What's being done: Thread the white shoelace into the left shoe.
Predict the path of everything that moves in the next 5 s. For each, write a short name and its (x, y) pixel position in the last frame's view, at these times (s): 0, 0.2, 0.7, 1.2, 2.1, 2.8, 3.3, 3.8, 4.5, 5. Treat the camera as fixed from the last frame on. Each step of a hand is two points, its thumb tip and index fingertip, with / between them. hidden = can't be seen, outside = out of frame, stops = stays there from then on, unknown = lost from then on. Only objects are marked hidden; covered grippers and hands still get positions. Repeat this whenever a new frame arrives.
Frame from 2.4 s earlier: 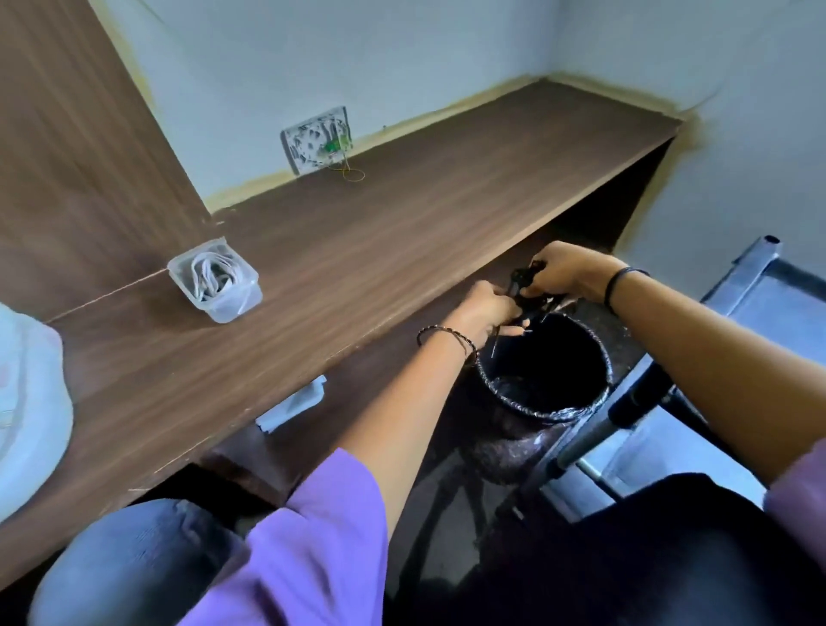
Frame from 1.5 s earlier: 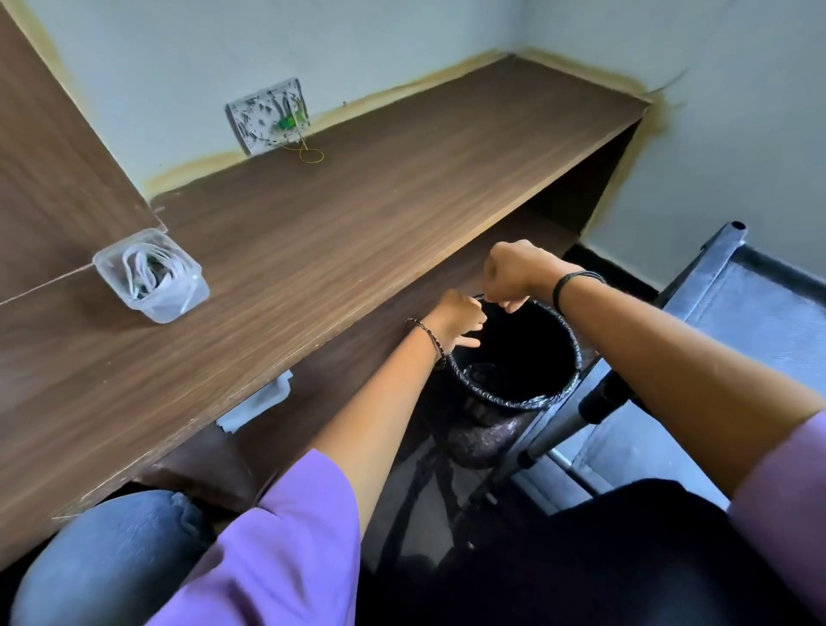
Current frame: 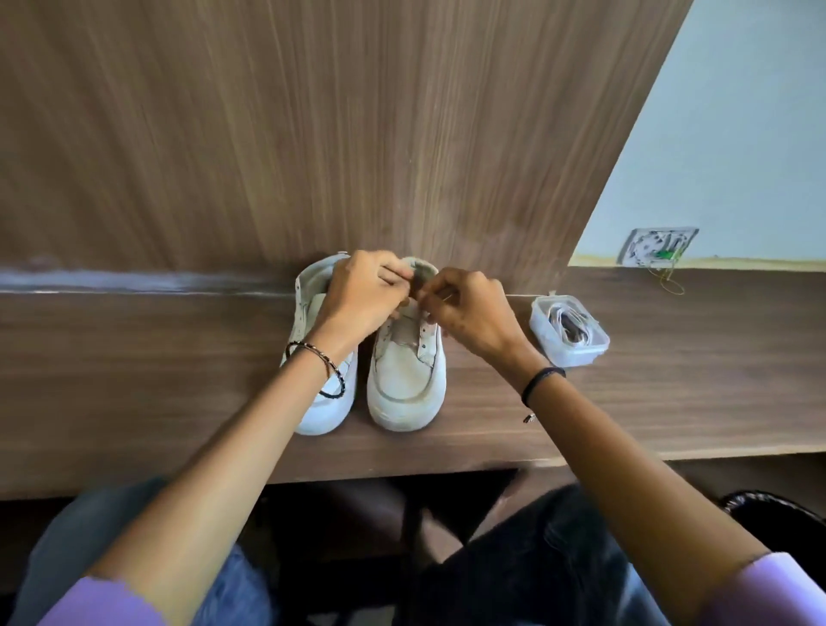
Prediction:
white sneaker: (408, 355) (405, 349) (406, 352) (403, 352) (381, 388) (383, 356) stops
white sneaker: (323, 361) (323, 361) (323, 361) (326, 368) (390, 312) (442, 377) (451, 371) stops
white shoelace: (568, 324) (568, 324) (568, 324) (568, 324) (568, 324) (568, 324) (568, 324) (564, 325) (581, 305) (477, 240)
left hand: (401, 293)/(415, 284) (390, 270)/(389, 268) (364, 301)/(404, 286) (380, 273)/(356, 272) (382, 302)/(395, 299) (352, 265)/(362, 270) (442, 271)/(443, 277) (497, 284)/(504, 294) (486, 279)/(494, 287) (481, 247)/(486, 256)
right hand: (425, 294)/(424, 299) (417, 293)/(422, 300) (402, 316)/(443, 307) (414, 314)/(433, 317) (396, 331)/(427, 307) (410, 329)/(437, 343) (461, 264)/(463, 305) (553, 299)/(563, 311) (586, 262)/(586, 257) (493, 192)/(487, 176)

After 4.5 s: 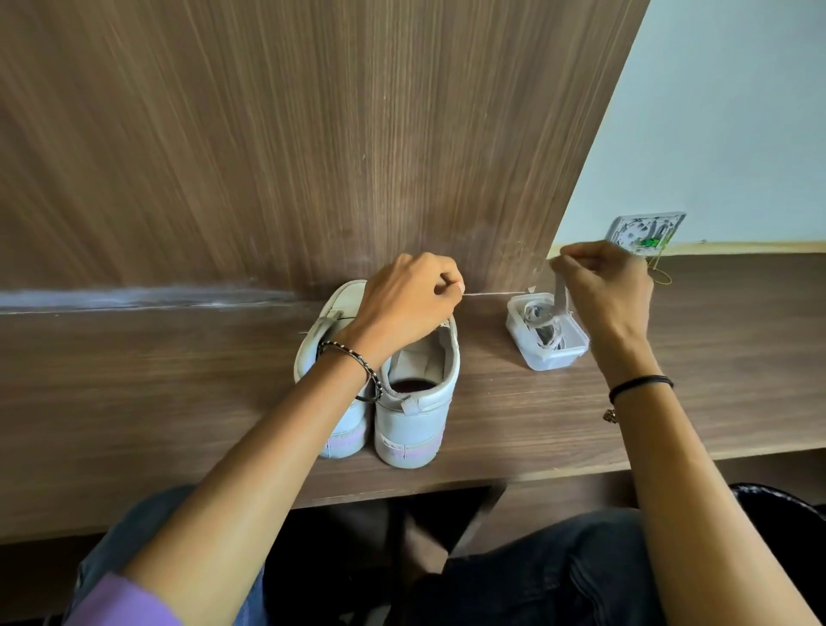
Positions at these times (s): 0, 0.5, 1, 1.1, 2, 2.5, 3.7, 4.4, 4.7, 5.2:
white sneaker: (417, 385) (417, 385) (417, 385) (417, 385) (417, 385) (417, 385) (420, 381) (418, 356) stops
white shoelace: (555, 307) (425, 245) (230, 229) (215, 239) (377, 261) (317, 278) (314, 290) (292, 265) (270, 277) (244, 292)
left hand: (451, 283)/(460, 291) (440, 251)/(446, 260) (155, 115)/(237, 179) (157, 127)/(235, 193) (365, 199)/(379, 222) (319, 170)/(327, 201) (313, 222)/(322, 266) (314, 197)/(338, 247) (243, 205)/(258, 246) (229, 204)/(261, 229)
right hand: (558, 260)/(559, 254) (438, 193)/(431, 175) (431, 284)/(427, 285) (443, 298)/(434, 300) (542, 312)/(518, 308) (499, 280)/(496, 295) (459, 349)/(471, 347) (327, 277)/(327, 278) (391, 223)/(372, 259) (376, 233)/(384, 234)

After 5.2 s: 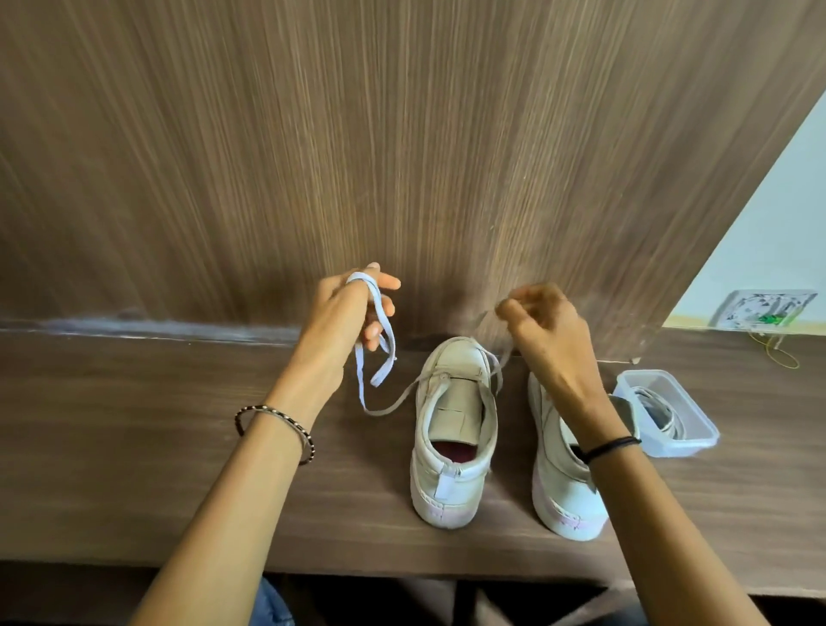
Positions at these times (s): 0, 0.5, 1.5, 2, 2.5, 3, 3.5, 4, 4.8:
white sneaker: (454, 434) (454, 434) (454, 434) (454, 434) (454, 434) (454, 434) (454, 434) (450, 440) (420, 456)
white shoelace: (383, 355) (401, 300) (453, 301) (448, 356) (448, 365) (478, 350) (485, 360) (473, 337) (497, 426)
left hand: (372, 268)/(395, 291) (378, 257)/(416, 261) (394, 310)/(402, 298) (355, 310)/(368, 300) (420, 305)/(444, 281) (428, 319)/(424, 326) (450, 314)/(447, 338) (438, 388)/(434, 381) (416, 380)/(411, 397)
right hand: (503, 304)/(507, 302) (402, 352)/(412, 325) (527, 274)/(511, 299) (587, 272)/(566, 292) (432, 306)/(424, 326) (492, 311)/(491, 323) (482, 332)/(474, 334) (457, 385)/(458, 389) (445, 378)/(433, 384)

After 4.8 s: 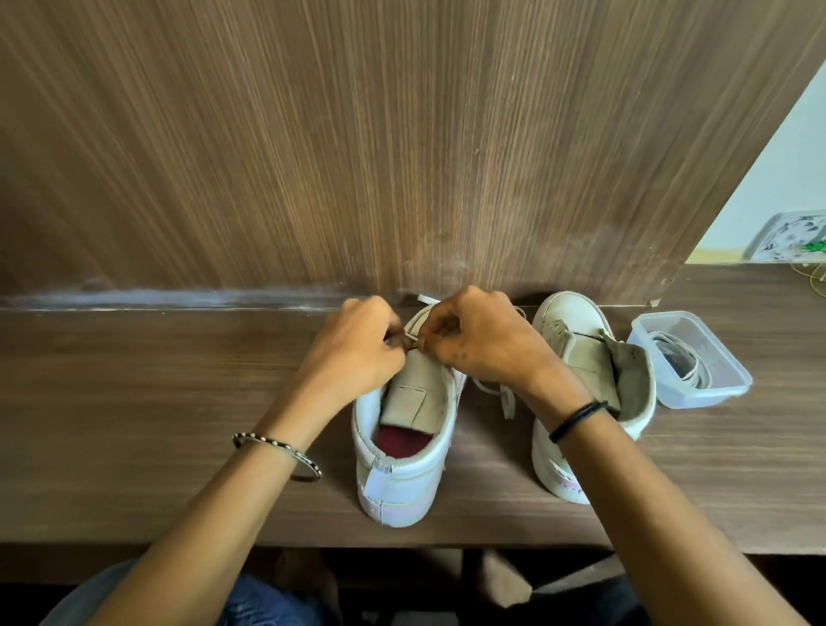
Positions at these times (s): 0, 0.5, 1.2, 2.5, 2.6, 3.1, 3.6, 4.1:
white shoelace: (490, 385) (492, 389) (425, 319) (374, 322) (370, 319) (413, 340) (349, 336) (335, 334)
left hand: (399, 338)/(392, 357) (393, 336)/(405, 345) (411, 329)/(406, 340) (281, 262)/(288, 283) (278, 259)/(275, 270) (416, 339)/(415, 343) (314, 317)/(298, 325) (310, 261)/(282, 272)
right hand: (431, 334)/(418, 342) (424, 339)/(424, 344) (412, 338)/(411, 339) (424, 347)/(419, 339) (426, 346)/(420, 339) (426, 346)/(423, 338) (408, 345)/(410, 351) (417, 343)/(412, 338)

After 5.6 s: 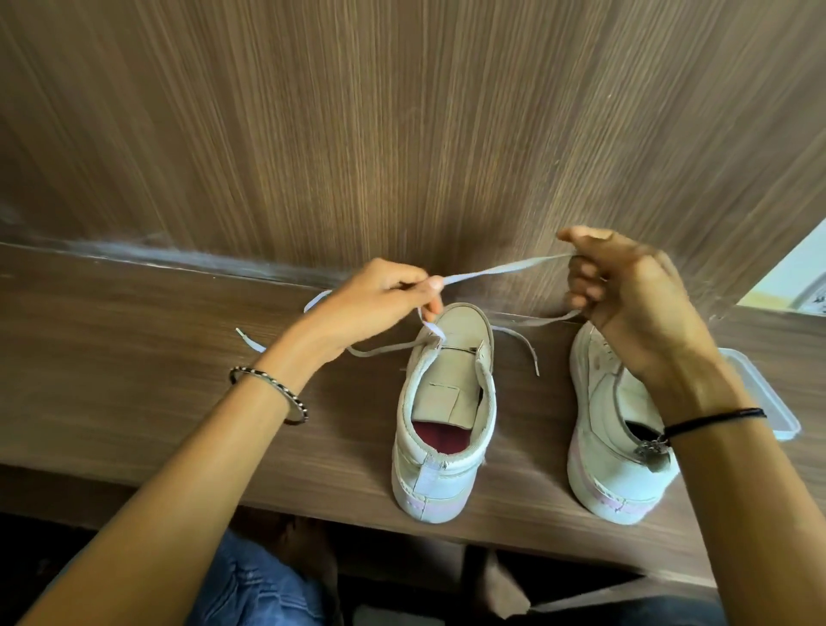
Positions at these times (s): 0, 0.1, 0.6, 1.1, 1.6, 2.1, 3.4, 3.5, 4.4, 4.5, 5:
white shoelace: (471, 275) (463, 276) (475, 253) (485, 282) (405, 243) (390, 373) (380, 389) (382, 389) (346, 344) (347, 344) (509, 336)
left hand: (443, 282)/(441, 317) (415, 292)/(420, 314) (443, 219)/(443, 267) (489, 252)/(489, 285) (346, 211)/(342, 233) (492, 304)/(487, 307) (477, 339)/(472, 348) (479, 340)/(474, 349) (486, 341)/(475, 351) (483, 344)/(472, 352) (482, 339)/(472, 334)
right hand: (572, 238)/(557, 238) (577, 236)/(565, 232) (538, 262)/(521, 260) (510, 260)/(495, 265) (529, 271)/(521, 300) (484, 295)/(488, 305) (496, 357)/(484, 361) (496, 357)/(485, 362) (493, 355)/(489, 356) (498, 349)/(492, 355) (580, 266)/(584, 267)

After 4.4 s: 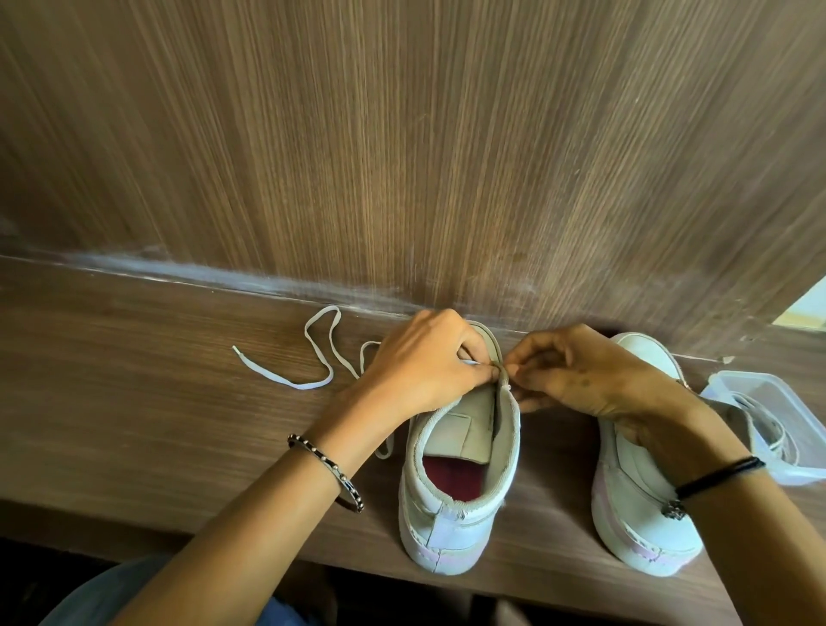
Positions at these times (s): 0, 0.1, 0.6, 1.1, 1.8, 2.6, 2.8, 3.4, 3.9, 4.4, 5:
white shoelace: (348, 365) (349, 366) (525, 359) (454, 366) (461, 368) (470, 365) (459, 353) (456, 367) (465, 370) (469, 367) (474, 370)
left hand: (501, 364)/(488, 375) (497, 367)/(485, 376) (495, 362)/(484, 355) (445, 334)/(447, 352) (462, 355)/(460, 364) (457, 345)/(422, 374) (461, 312)/(441, 337) (418, 361)/(436, 360) (412, 359)/(402, 368) (455, 355)/(457, 361) (451, 356)/(443, 366)
right hand: (507, 379)/(504, 381) (513, 373)/(506, 379) (603, 284)/(609, 285) (532, 341)/(531, 361) (504, 348)/(502, 359) (569, 269)/(554, 298) (502, 374)/(503, 388) (517, 379)/(499, 359) (560, 369)/(562, 366) (504, 378)/(495, 365) (518, 366)/(525, 369)

